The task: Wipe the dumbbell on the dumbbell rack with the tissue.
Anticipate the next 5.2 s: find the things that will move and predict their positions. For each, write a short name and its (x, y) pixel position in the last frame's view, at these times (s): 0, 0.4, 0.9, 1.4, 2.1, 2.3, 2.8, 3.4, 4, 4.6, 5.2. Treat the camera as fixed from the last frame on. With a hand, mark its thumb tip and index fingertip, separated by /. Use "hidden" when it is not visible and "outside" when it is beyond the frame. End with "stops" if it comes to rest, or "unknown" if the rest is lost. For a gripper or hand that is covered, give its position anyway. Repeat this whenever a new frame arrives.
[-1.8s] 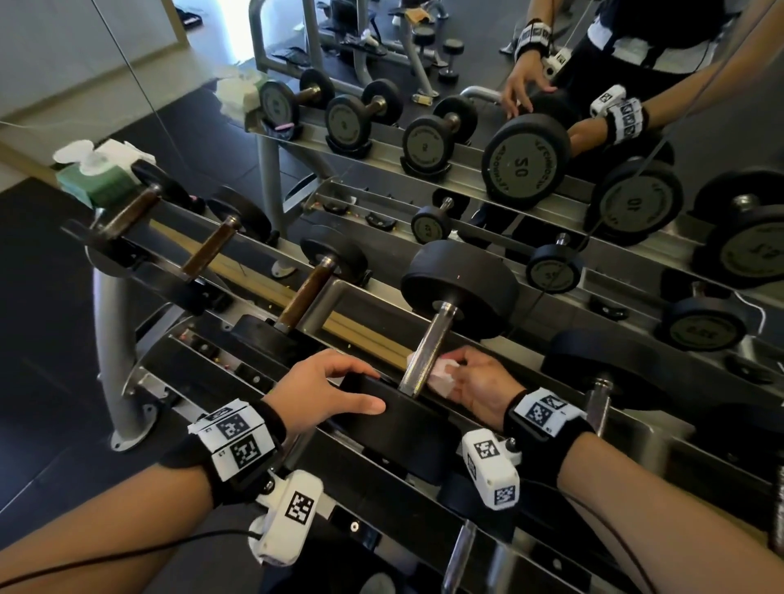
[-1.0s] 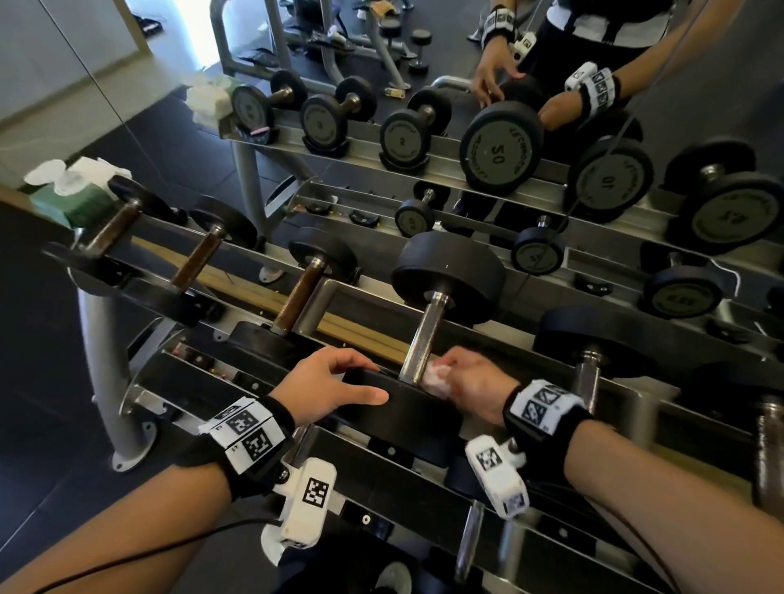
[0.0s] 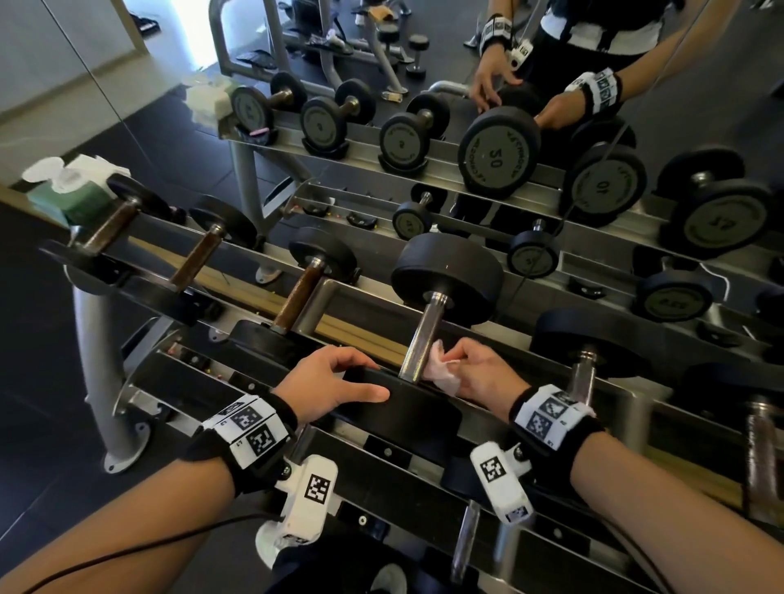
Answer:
white tissue with pink stains: (440, 369) (434, 353) (457, 326) (432, 362) (434, 378) (450, 329) (445, 357) (435, 375) (427, 347) (446, 385) (651, 415)
left hand: (383, 396)/(381, 372) (384, 395)/(380, 372) (385, 393)/(383, 370) (385, 394)/(381, 370) (384, 395)/(383, 374) (384, 395)/(383, 372) (386, 396)/(382, 375) (387, 397)/(380, 373) (387, 397)/(378, 375) (386, 397)/(379, 378) (555, 436)/(556, 410)
right hand: (442, 366)/(444, 366) (437, 359)/(439, 368) (454, 314)/(463, 322) (437, 370)/(413, 354) (430, 377)/(413, 371) (448, 334)/(435, 321) (437, 353)/(422, 348) (431, 368)/(411, 364) (430, 360)/(411, 354) (448, 379)/(428, 367) (636, 401)/(622, 398)

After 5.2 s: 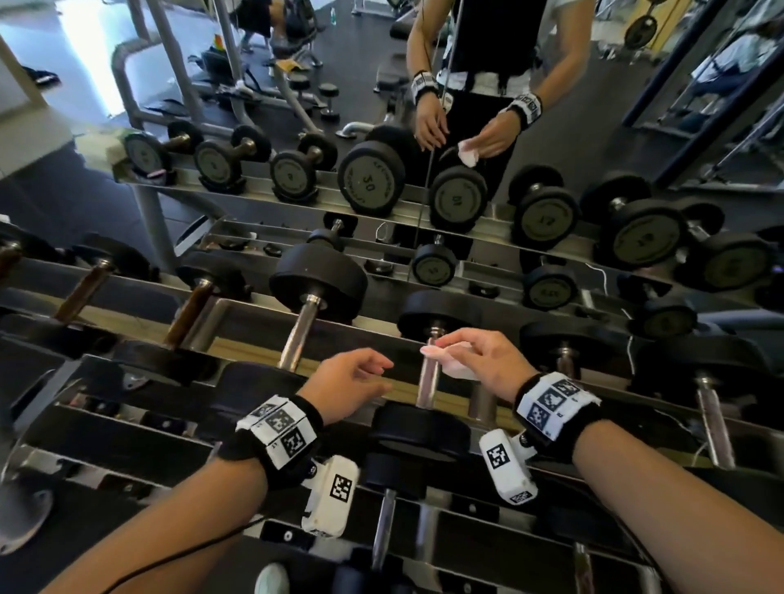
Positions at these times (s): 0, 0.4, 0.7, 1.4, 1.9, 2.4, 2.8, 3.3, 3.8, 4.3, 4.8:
white tissue with pink stains: (451, 359) (470, 361) (461, 357) (447, 351) (460, 354) (464, 373) (443, 387) (447, 383) (457, 363) (458, 365) (443, 402)
left hand: (390, 391)/(392, 371) (431, 428)/(431, 399) (426, 428)/(422, 399) (415, 422)/(418, 402) stops
right hand: (437, 349)/(434, 351) (460, 357)/(463, 353) (454, 358)/(450, 342) (447, 350)/(434, 341) (472, 350)/(452, 337) (463, 363)/(450, 359) (441, 389)/(424, 377) (449, 383)/(432, 367) (457, 357)/(443, 348) (460, 358)/(444, 347) (444, 406)/(424, 403)

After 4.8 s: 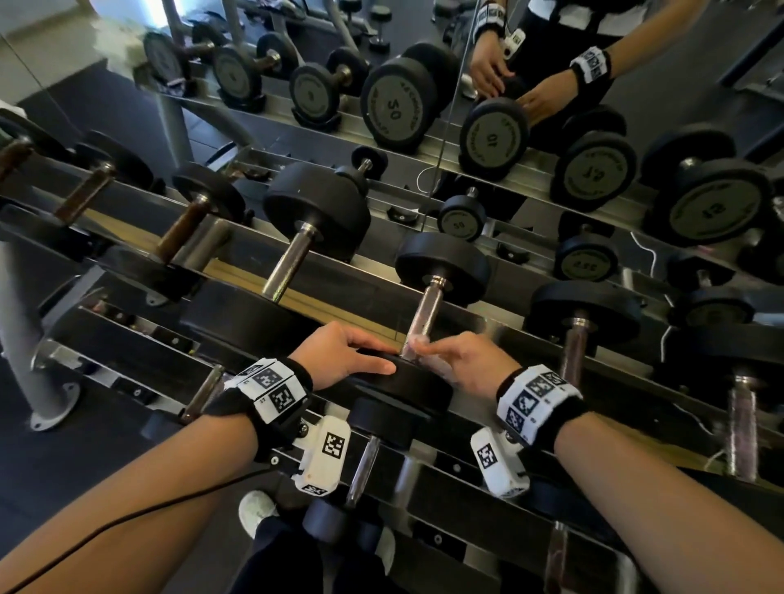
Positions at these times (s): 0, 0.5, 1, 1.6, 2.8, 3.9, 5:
white tissue with pink stains: (429, 355) (422, 298) (421, 303) (425, 296) (426, 303) stops
left hand: (392, 368)/(398, 352) (386, 363)/(385, 345) (387, 365)/(385, 349) (386, 364)/(385, 349) (383, 362)/(386, 345) (384, 364)/(387, 347) (407, 305)/(409, 294)
right hand: (429, 359)/(408, 353) (430, 322)/(419, 303) (444, 335)/(402, 318) (431, 335)/(402, 316) (465, 332)/(405, 306) (461, 366)/(396, 336) (430, 307)/(433, 298)

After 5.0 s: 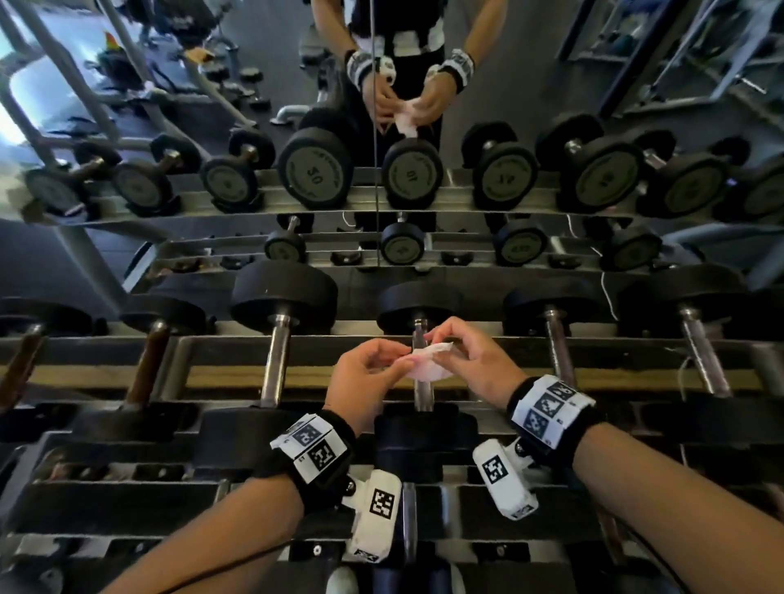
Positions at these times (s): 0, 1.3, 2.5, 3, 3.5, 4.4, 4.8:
white tissue with pink stains: (429, 361) (439, 377) hidden (447, 366) (392, 364) (409, 364) (407, 382)
left hand: (412, 365)/(410, 354) (420, 385)/(450, 390) (416, 368)/(452, 385) (413, 360)/(450, 375) (399, 355)/(418, 360) (409, 357)/(416, 348) (402, 374)/(415, 360)
right hand: (432, 358)/(433, 350) (455, 438)/(467, 413) (438, 425)/(467, 409) (436, 424)/(464, 408) (434, 419)/(458, 398) (418, 421)/(451, 396) (419, 423)/(446, 411)

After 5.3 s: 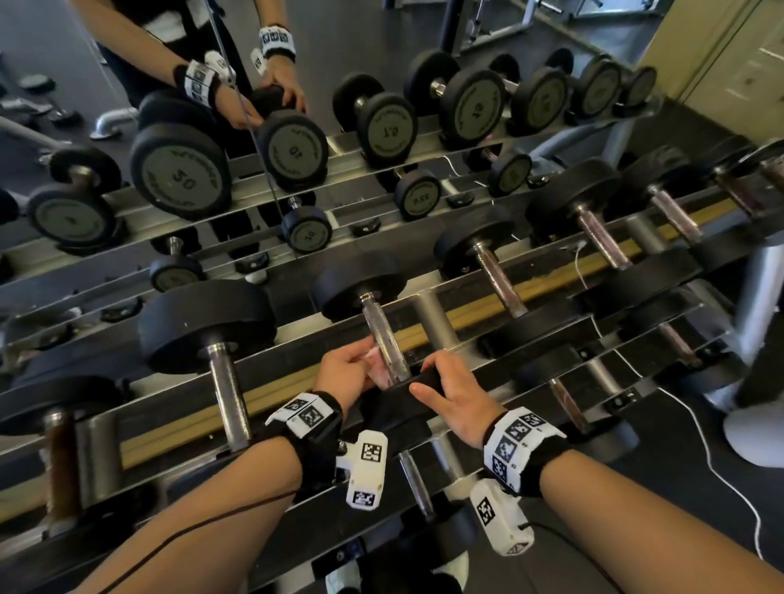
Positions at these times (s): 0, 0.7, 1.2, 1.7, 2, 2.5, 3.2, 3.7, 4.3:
white tissue with pink stains: (377, 366) (376, 371) (378, 368) (371, 348) (374, 360) (369, 358) (356, 341) (366, 341) (378, 361)
left hand: (375, 358)/(375, 338) (376, 363)/(382, 352) (378, 358)/(386, 346) (368, 342)/(373, 325) (371, 353)/(383, 338) (362, 356)/(368, 339) (348, 342)/(348, 328) (364, 324)/(368, 317) (376, 347)/(387, 337)

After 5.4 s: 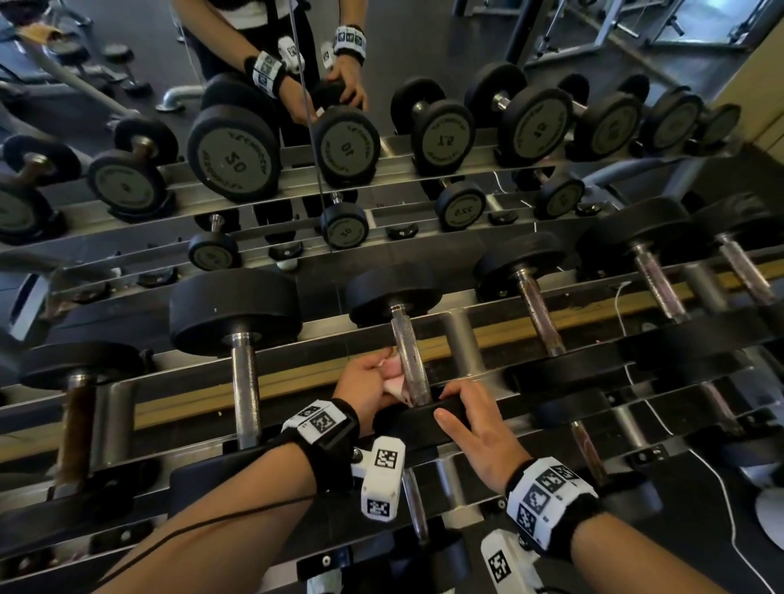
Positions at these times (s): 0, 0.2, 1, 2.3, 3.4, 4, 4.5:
white tissue with pink stains: (394, 378) (390, 352) (395, 380) (370, 538) (412, 490) (413, 491) (417, 512)
left hand: (395, 362)/(396, 347) (392, 340)/(396, 330) (399, 366)/(412, 360) (338, 513)/(364, 482) (400, 500)/(409, 485) (397, 503)/(412, 486) (404, 523)/(420, 513)
right hand: (438, 416)/(438, 403) (438, 416)/(439, 403) (436, 413)/(439, 402) (458, 471)/(466, 412) (443, 555)/(446, 554) (442, 547)/(451, 551) (443, 554)/(447, 551)

